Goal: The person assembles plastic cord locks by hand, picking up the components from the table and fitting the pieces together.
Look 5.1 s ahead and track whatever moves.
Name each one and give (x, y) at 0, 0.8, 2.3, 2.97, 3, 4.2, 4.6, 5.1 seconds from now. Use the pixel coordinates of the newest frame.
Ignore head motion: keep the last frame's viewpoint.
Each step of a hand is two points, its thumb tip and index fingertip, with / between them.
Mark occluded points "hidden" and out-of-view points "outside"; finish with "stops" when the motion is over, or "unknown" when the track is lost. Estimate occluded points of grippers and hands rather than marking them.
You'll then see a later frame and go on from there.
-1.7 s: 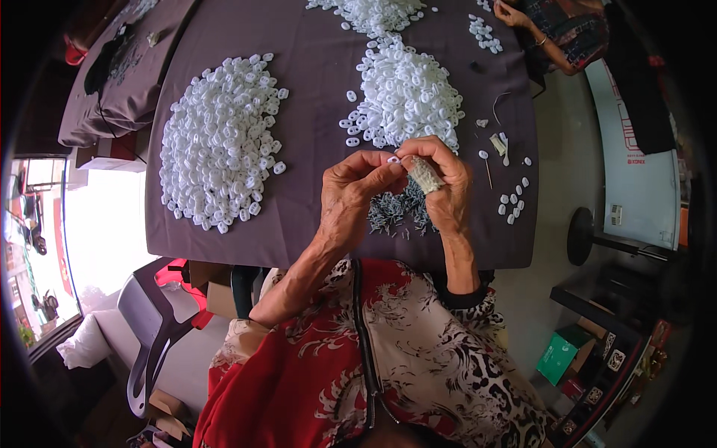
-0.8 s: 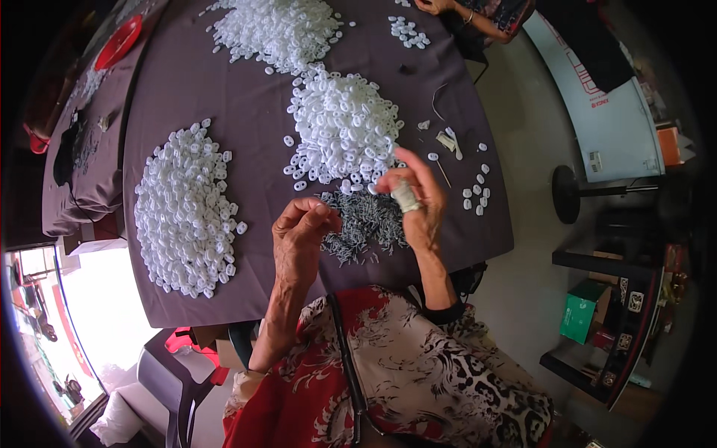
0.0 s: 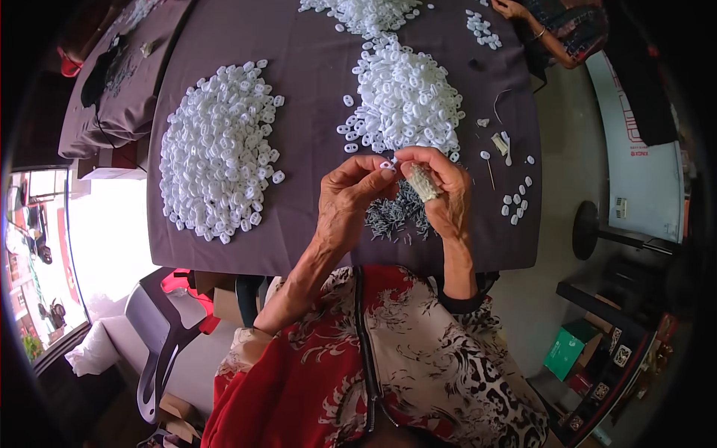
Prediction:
white plastic cord lock plunger: (387, 166) (389, 167) hidden hidden hidden (391, 172) (396, 172) (401, 164)
white oval cord lock housing: hidden hidden hidden (350, 157) (351, 158) (399, 172) (407, 171) (411, 162)
left hand: (387, 169)/(389, 170) (391, 173)/(394, 172) (368, 172)/(373, 177) (327, 160)/(332, 162) (328, 159)/(333, 161) (378, 169)/(384, 170) (384, 170)/(390, 172) (386, 167)/(393, 168)
right hand: (405, 166)/(400, 156) (402, 167)/(401, 163) (416, 172)/(410, 159) (357, 152)/(358, 151) (358, 152)/(360, 152) (407, 177)/(403, 168) (408, 181)/(407, 165) (415, 175)/(418, 153)

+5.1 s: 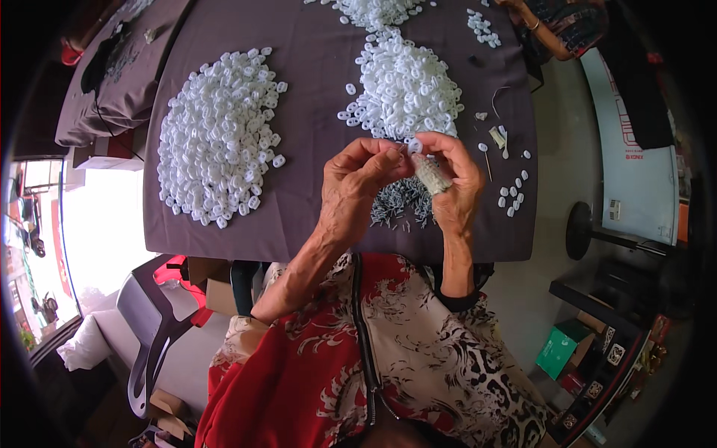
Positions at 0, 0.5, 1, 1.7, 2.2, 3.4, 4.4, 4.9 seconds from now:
white plastic cord lock plunger: (404, 147) hidden hidden hidden (415, 147) (404, 149) (409, 156) (410, 162)
white oval cord lock housing: (413, 146) (435, 144) (432, 142) (429, 143) (421, 144) (409, 151) (412, 157) (412, 163)
left hand: (389, 149)/(396, 151) (407, 153)/(413, 155) (414, 152)/(419, 156) (416, 151)/(420, 154) (413, 151)/(417, 146) (392, 138)/(401, 146) (400, 149)/(405, 155) (399, 152)/(403, 158)
right hand: (417, 158)/(421, 137) (440, 151)/(438, 131) (438, 150)/(434, 129) (439, 148)/(429, 131) (432, 150)/(426, 135) (413, 163)/(412, 136) (413, 169)/(412, 137) (419, 170)/(415, 154)

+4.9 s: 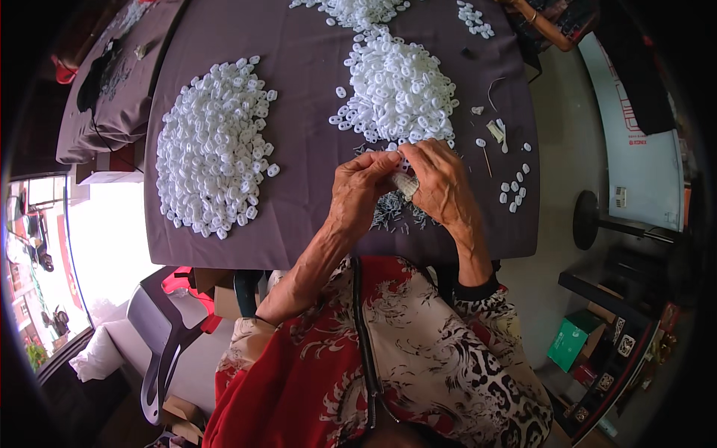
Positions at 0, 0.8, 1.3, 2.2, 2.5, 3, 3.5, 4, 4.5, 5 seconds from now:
left hand: (392, 155)/(397, 160) (396, 158)/(401, 165) (396, 160)/(404, 163) (394, 155)/(399, 164) (391, 154)/(398, 163) (393, 155)/(397, 162) (392, 157)/(399, 161) (390, 156)/(399, 160) (388, 160)/(400, 161) (397, 170)/(406, 172)

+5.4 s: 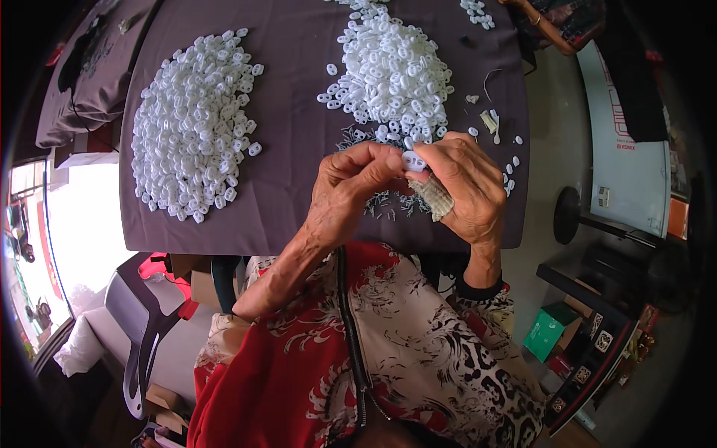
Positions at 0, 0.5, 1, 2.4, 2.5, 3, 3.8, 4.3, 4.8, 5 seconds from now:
white plastic cord lock plunger: (409, 161) (411, 161) (402, 144) (390, 138) (389, 138) (389, 138) (392, 141) (397, 138) (399, 140) (401, 144)
white oval cord lock housing: (413, 161) (414, 162) (407, 143) (392, 139) (391, 137) (391, 138) (395, 142) (399, 138) (402, 140) (402, 144)
left hand: (395, 157)/(404, 162) (395, 151)/(406, 156) (384, 139)/(396, 141) (378, 133)/(385, 137) (376, 132)/(384, 136) (375, 137)/(387, 136) (376, 136)/(385, 145) (380, 135)/(388, 143) (384, 137)/(394, 145) (388, 139)/(395, 147)
right hand: (413, 172)/(422, 147) (411, 172)/(422, 148) (410, 161)/(419, 144) (398, 154)/(403, 148) (397, 153)/(402, 146) (395, 150)/(400, 146) (398, 150)/(400, 150) (395, 150)/(401, 153) (399, 156)/(404, 155) (396, 158)/(402, 158)

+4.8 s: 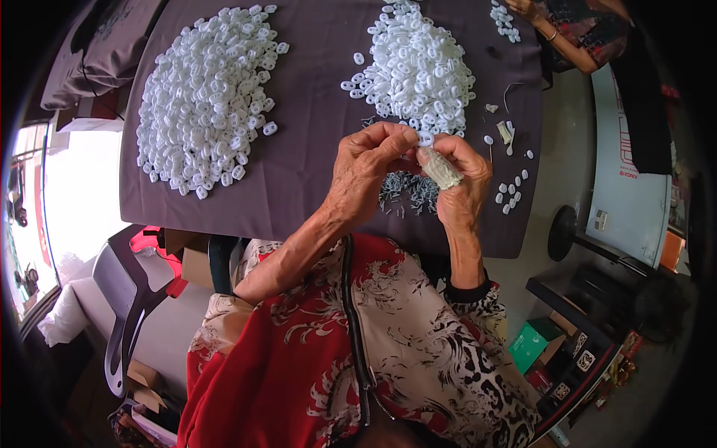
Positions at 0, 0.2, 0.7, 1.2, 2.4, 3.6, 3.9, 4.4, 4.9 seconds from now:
right hand: (420, 154)/(424, 154) (417, 156)/(422, 157) (417, 157)/(428, 133) stops

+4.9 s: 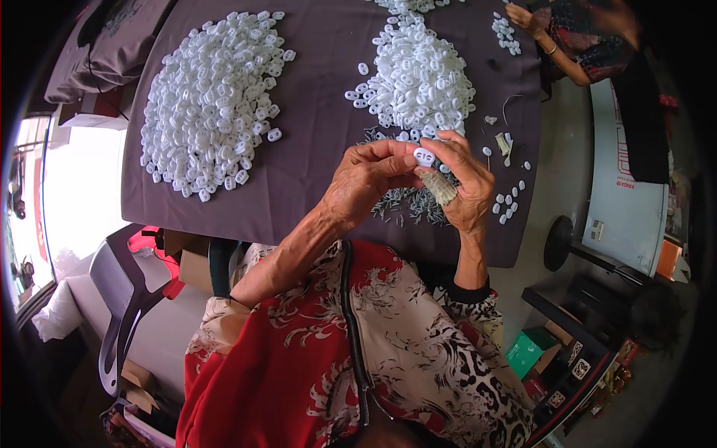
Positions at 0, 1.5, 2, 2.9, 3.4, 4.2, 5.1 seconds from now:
left hand: (407, 156)/(416, 155) (404, 151)/(412, 151) (221, 93)/(217, 86) (379, 129)/(379, 120) (381, 128)/(380, 122) (407, 153)/(407, 157) (408, 152)/(415, 149)
right hand: (417, 171)/(426, 142) (418, 163)/(423, 136) (407, 146)/(407, 127) (424, 174)/(413, 163) (420, 174)/(413, 166) (424, 161)/(423, 152) (430, 161)/(435, 152)

